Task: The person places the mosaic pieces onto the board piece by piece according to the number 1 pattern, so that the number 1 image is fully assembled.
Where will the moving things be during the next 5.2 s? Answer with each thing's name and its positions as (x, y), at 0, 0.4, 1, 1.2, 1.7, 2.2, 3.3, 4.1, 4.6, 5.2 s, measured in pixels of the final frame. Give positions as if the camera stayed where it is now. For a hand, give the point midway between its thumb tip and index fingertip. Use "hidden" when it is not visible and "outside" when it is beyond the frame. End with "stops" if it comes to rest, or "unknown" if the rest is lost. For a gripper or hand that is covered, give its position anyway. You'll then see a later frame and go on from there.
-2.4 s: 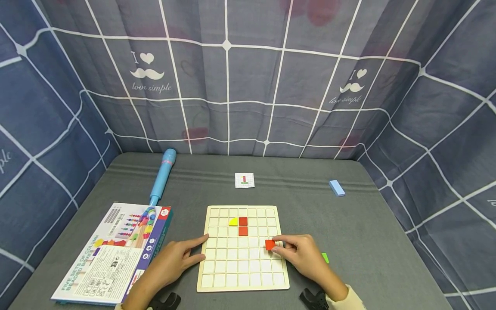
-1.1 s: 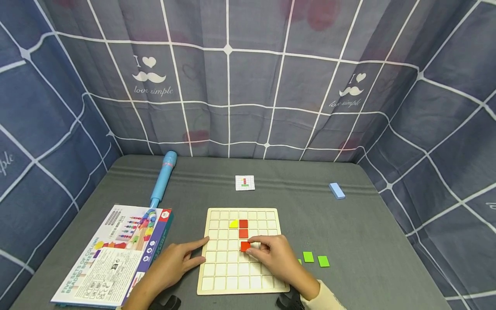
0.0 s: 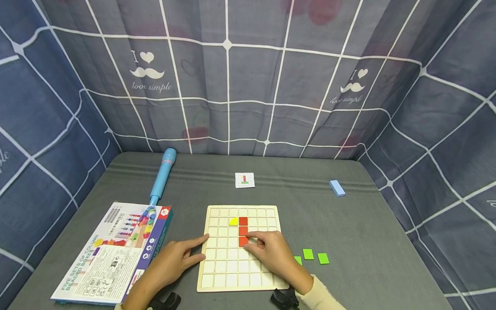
right hand: (241, 244) (242, 244) (243, 244) (245, 244) (261, 248) (284, 250) (323, 261) (322, 261) (322, 262) (317, 264)

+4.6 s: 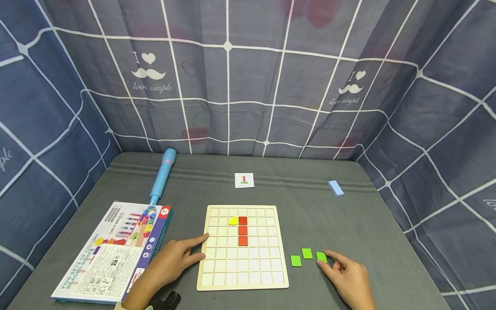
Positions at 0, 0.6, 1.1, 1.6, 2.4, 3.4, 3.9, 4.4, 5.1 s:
green square mosaic tile: (322, 257) (318, 258) (308, 257) (297, 255) (279, 257) (254, 258) (244, 255) (237, 254) (232, 252)
right hand: (321, 261) (316, 263) (306, 261) (294, 261) (277, 263) (251, 265) (241, 261) (233, 261) (228, 257)

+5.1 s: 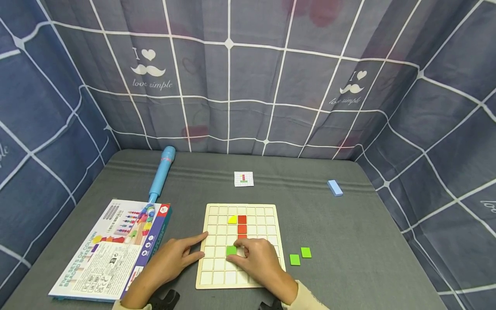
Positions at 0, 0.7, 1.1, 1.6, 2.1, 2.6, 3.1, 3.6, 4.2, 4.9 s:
right hand: (227, 256) (228, 255) (233, 254) (232, 255) (237, 257) (262, 257) (292, 259) (309, 257) stops

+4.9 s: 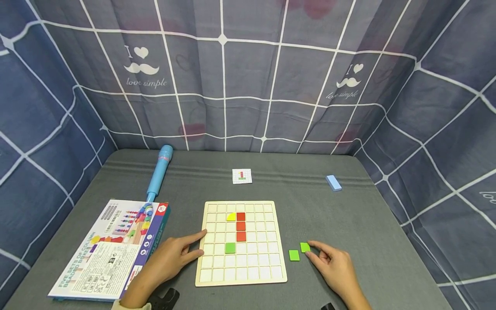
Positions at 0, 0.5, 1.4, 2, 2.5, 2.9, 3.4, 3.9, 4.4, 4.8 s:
green square mosaic tile: (305, 247) (304, 247) (297, 247) (285, 245) (273, 246) (261, 244) (254, 246) (244, 247) stops
right hand: (305, 251) (306, 252) (299, 253) (286, 251) (275, 252) (261, 251) (253, 251) (244, 253) stops

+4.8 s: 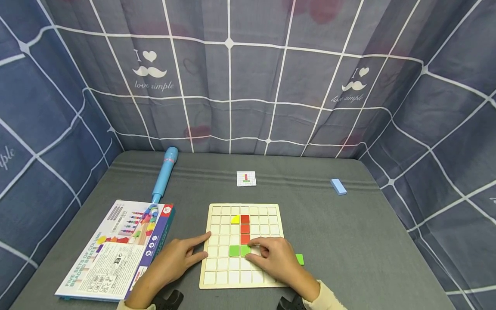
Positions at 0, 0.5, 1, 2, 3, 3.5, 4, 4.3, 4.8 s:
green square mosaic tile: (300, 259) (300, 259) (300, 259) (300, 259) (298, 259) (298, 258) (296, 258) (292, 259) (280, 255)
right hand: (244, 255) (246, 256) (258, 256) (303, 262) (300, 265) (299, 265) (298, 265) (294, 266) (280, 261)

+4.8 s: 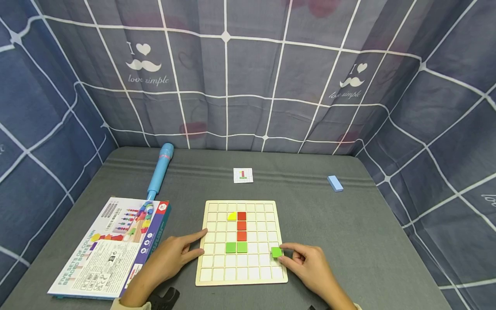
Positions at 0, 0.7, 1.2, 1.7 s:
green square mosaic tile: (277, 252) (261, 250) (255, 248) (252, 247)
right hand: (277, 258) (261, 254) (254, 253) (252, 251)

